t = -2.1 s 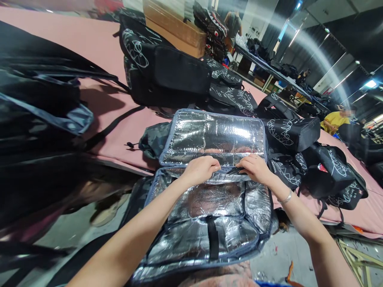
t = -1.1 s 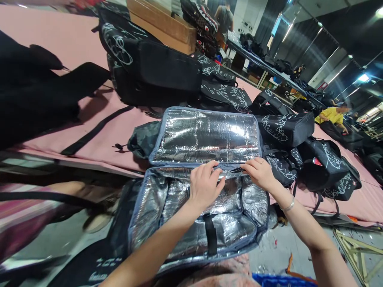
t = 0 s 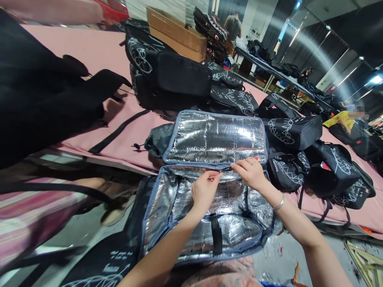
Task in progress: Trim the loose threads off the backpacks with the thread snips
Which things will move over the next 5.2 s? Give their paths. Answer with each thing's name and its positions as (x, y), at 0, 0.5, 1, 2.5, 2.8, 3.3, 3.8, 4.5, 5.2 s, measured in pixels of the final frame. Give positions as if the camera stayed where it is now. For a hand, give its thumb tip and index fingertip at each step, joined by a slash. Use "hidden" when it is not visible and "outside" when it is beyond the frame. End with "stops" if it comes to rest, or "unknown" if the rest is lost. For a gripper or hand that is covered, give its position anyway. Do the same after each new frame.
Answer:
black thread snips with red ribbon: (235, 167) (239, 170) (240, 170) (229, 165) (228, 166) (238, 162) (242, 172) (241, 168) (235, 162)
left hand: (221, 174)/(219, 176) (215, 178)/(213, 180) (215, 177)/(213, 180) (206, 172)/(205, 172) (206, 174)/(208, 176) (202, 173)/(204, 174) (206, 183)/(205, 183) (229, 199)/(225, 205) (222, 175)/(223, 174)
right hand: (235, 169)/(230, 166) (231, 173)/(227, 169) (230, 172)/(226, 168) (222, 167)/(222, 168) (221, 168)/(223, 162) (230, 164)/(233, 158) (234, 174)/(235, 175) (232, 172)/(238, 176) (230, 169)/(236, 173)

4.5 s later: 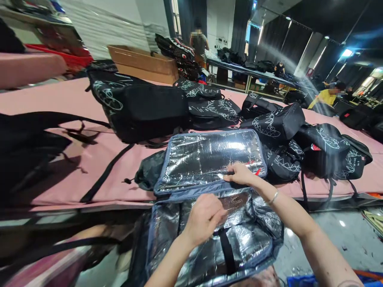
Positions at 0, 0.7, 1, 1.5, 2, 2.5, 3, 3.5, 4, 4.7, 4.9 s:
black thread snips with red ribbon: (231, 172) (224, 169) (224, 169) (223, 168) (225, 168) (230, 177) (233, 170) (222, 173) (217, 177) stops
left hand: (223, 205)/(221, 212) (214, 184)/(215, 184) (225, 189)/(224, 193) (218, 182)/(220, 181) (218, 182)/(219, 185) (217, 180)/(217, 183) (192, 184)/(191, 199) (204, 186)/(202, 188) (199, 186)/(201, 190) (203, 186)/(203, 186) (205, 184)/(205, 187)
right hand: (224, 179)/(230, 181) (221, 177)/(228, 178) (222, 178)/(228, 178) (223, 178)/(228, 178) (220, 173)/(226, 174) (231, 178)/(234, 175) (228, 173)/(231, 169) (217, 179)/(222, 180) (216, 177)/(217, 174) stops

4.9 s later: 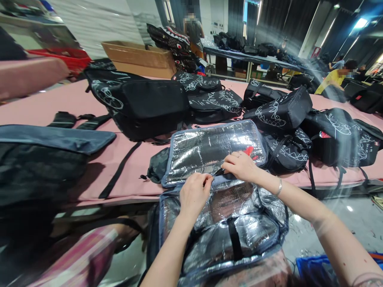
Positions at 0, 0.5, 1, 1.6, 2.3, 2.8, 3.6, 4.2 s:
black thread snips with red ribbon: (221, 171) (220, 171) (232, 164) (228, 175) (226, 175) (253, 172) (251, 175) (252, 179)
left hand: (211, 178)/(211, 180) (210, 179)/(211, 182) (204, 178)/(205, 177) (205, 188)/(211, 184) (205, 188)/(212, 185) (222, 178)/(225, 176) (216, 188)/(221, 186) (218, 190)/(222, 183)
right hand: (222, 170)/(225, 169) (220, 171)/(223, 169) (229, 165)/(230, 163) (225, 177)/(229, 177) (222, 177)/(225, 178) (243, 174)/(244, 178) (239, 175)/(243, 184) (241, 178)/(243, 185)

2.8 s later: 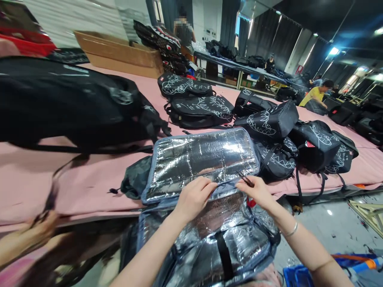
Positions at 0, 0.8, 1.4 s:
dark camouflage backpack with foil and grey lining: (205, 214) (205, 216) (211, 219)
left hand: (214, 189)/(217, 187) (208, 200)/(212, 198) (209, 202)/(213, 194)

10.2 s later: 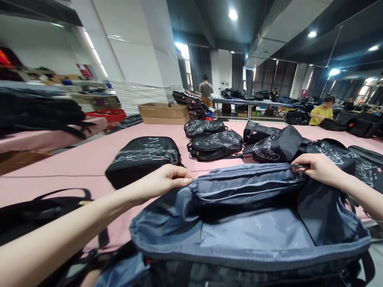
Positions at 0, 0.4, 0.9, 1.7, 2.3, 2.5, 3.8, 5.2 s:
dark camouflage backpack with foil and grey lining: (245, 227) (246, 226) (245, 230) (258, 217) (260, 207) (260, 208) (255, 215) (252, 215)
black thread snips with red ribbon: (302, 167) (290, 160) (287, 164) (285, 161) (287, 164) (281, 166) (272, 166) (267, 164)
left hand: (197, 181)/(195, 185) (197, 172)/(196, 177) (204, 196)/(201, 195) (265, 179)/(259, 179) (261, 169)/(261, 176) (263, 168)/(261, 175) (248, 172)/(245, 175) (250, 172)/(245, 180)
right hand: (298, 167)/(292, 166) (287, 161)/(283, 162) (287, 164)/(282, 163) (280, 167)/(284, 170) (285, 165)/(284, 163) (282, 166)/(282, 166) (270, 166)/(270, 165) (266, 167)/(264, 164)

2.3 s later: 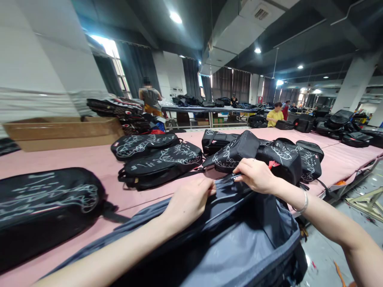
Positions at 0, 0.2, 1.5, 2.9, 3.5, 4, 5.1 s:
dark camouflage backpack with foil and grey lining: (209, 239) (209, 240) (204, 251) (197, 255) (201, 258) (201, 257) (206, 252)
black thread snips with red ribbon: (238, 176) (233, 180) (222, 183) (215, 183) (222, 181) (223, 185) (229, 183)
left hand: (210, 190)/(211, 197) (211, 189)/(210, 197) (194, 198)/(192, 203) (194, 199)/(190, 210) (200, 202)/(197, 203) (198, 201)/(200, 204) (211, 196)/(206, 204)
right hand: (235, 178)/(235, 175) (232, 180)/(234, 179) (219, 184)/(220, 182) (213, 186)/(212, 183) (214, 191)/(221, 191) (223, 185)/(222, 184) (228, 184)/(228, 180)

